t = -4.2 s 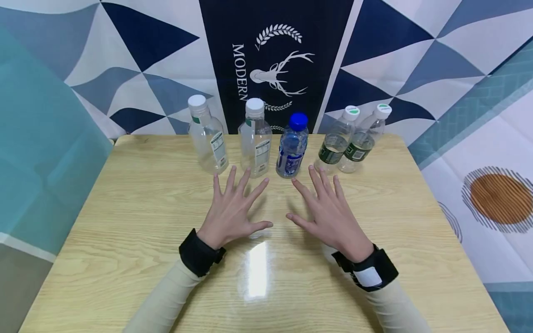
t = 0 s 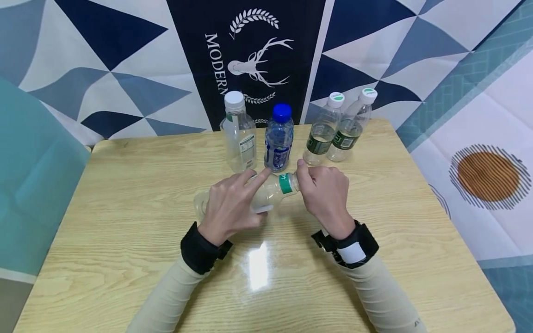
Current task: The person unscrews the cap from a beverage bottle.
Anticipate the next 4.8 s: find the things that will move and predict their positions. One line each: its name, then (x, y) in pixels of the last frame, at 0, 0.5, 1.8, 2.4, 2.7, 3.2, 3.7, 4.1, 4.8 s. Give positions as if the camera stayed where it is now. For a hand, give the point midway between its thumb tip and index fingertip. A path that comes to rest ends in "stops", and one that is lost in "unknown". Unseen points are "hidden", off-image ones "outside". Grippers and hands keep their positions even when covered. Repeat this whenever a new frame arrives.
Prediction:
white bottle cap: hidden (303, 177) (294, 169) (295, 170) (295, 169) (294, 172) (294, 173) (295, 170) (325, 176)
left hand: (276, 191) (277, 194) (269, 187) (268, 186) stops
right hand: (316, 178) (312, 178) (302, 169) (304, 162) (305, 166) (303, 171) (305, 165) (303, 169) (333, 175)

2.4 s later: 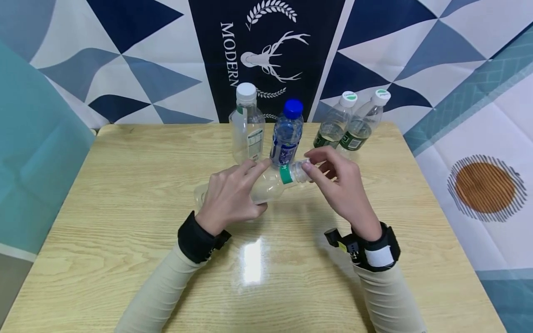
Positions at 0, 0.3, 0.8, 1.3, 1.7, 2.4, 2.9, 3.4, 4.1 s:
clear bottle with green neck band: (250, 185) (249, 185) (248, 185) (248, 186) (248, 184) (249, 184) (249, 183) (247, 182) (251, 174)
white bottle cap: (307, 168) (306, 167) (306, 169) (306, 170) (307, 167) (336, 175) (341, 198) (341, 194) hidden
left hand: (276, 182) (276, 182) (275, 182) (274, 183) (274, 181) (273, 180) (273, 179) (271, 178) (266, 172)
right hand: (315, 161) (316, 165) (314, 169) (315, 164) (313, 168) (343, 176) (349, 199) (350, 188) (311, 163)

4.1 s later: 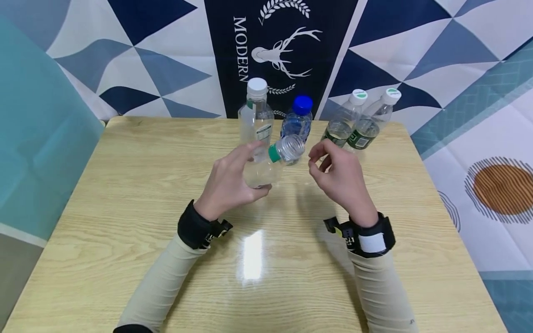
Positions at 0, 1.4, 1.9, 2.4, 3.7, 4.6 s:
clear bottle with green neck band: (261, 167) (200, 120) stops
clear bottle with green neck band: (257, 121) (257, 121) (257, 121) (257, 121) (252, 136) (275, 175)
white bottle cap: (257, 86) (257, 86) (257, 86) (257, 86) (259, 98) (320, 158)
left hand: (276, 166) (208, 114) (205, 120) (256, 128) (262, 131) (289, 176)
right hand: (321, 159) (320, 169) (322, 168) (323, 169) (320, 167) (337, 149)

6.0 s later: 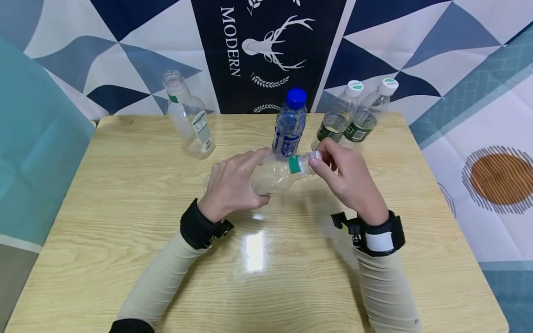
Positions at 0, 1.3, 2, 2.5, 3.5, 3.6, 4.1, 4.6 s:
white bottle cap: (316, 159) (311, 157) (314, 158) (312, 156) (310, 154) (310, 154) (316, 158) (375, 171)
right hand: (324, 160) (320, 155) (321, 150) (321, 152) (318, 149) (318, 151) (322, 157) (378, 171)

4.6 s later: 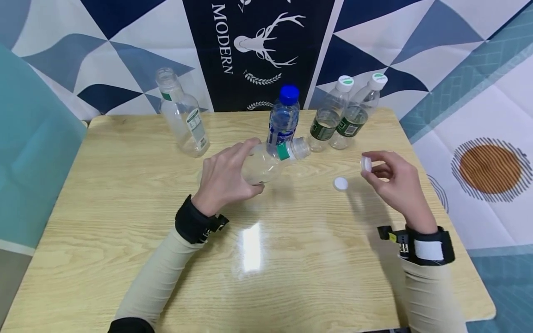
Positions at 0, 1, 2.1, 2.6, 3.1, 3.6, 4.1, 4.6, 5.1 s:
clear bottle with green neck band: (254, 164) (250, 162) (230, 129) (231, 116) stops
white bottle cap: (366, 165) (357, 183) (362, 185) stops
left hand: (269, 165) (266, 160) (242, 126) (243, 113) (236, 113) (237, 129) (251, 147) (296, 119) (302, 112)
right hand: (369, 165) (364, 176) (297, 151) (300, 153) (296, 154) (299, 156) (320, 157) (335, 151) (337, 152)

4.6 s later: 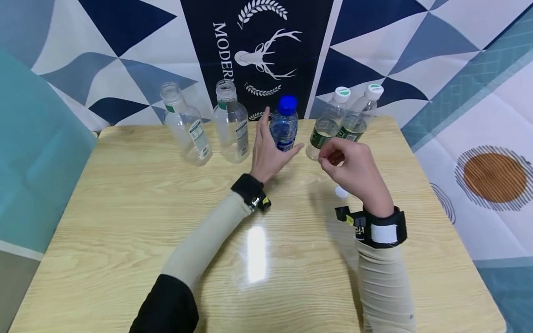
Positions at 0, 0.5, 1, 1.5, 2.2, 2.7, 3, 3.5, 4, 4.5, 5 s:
clear bottle with blue label: (283, 130) (287, 128) (285, 134) (269, 165) (254, 180) (253, 178) (256, 179) (260, 179) (250, 177) stops
blue bottle cap: (287, 105) (291, 101) (296, 112) (291, 148) (296, 169) (294, 168) (296, 167) (295, 166) stops
left hand: (293, 127) (300, 120) (298, 132) (284, 165) (276, 173) (274, 175) (277, 179) (278, 180) (271, 174) stops
right hand: (330, 159) (332, 159) (322, 159) (307, 152) (310, 166) (310, 165) (309, 166) (308, 162) (307, 164) (299, 160) (303, 156)

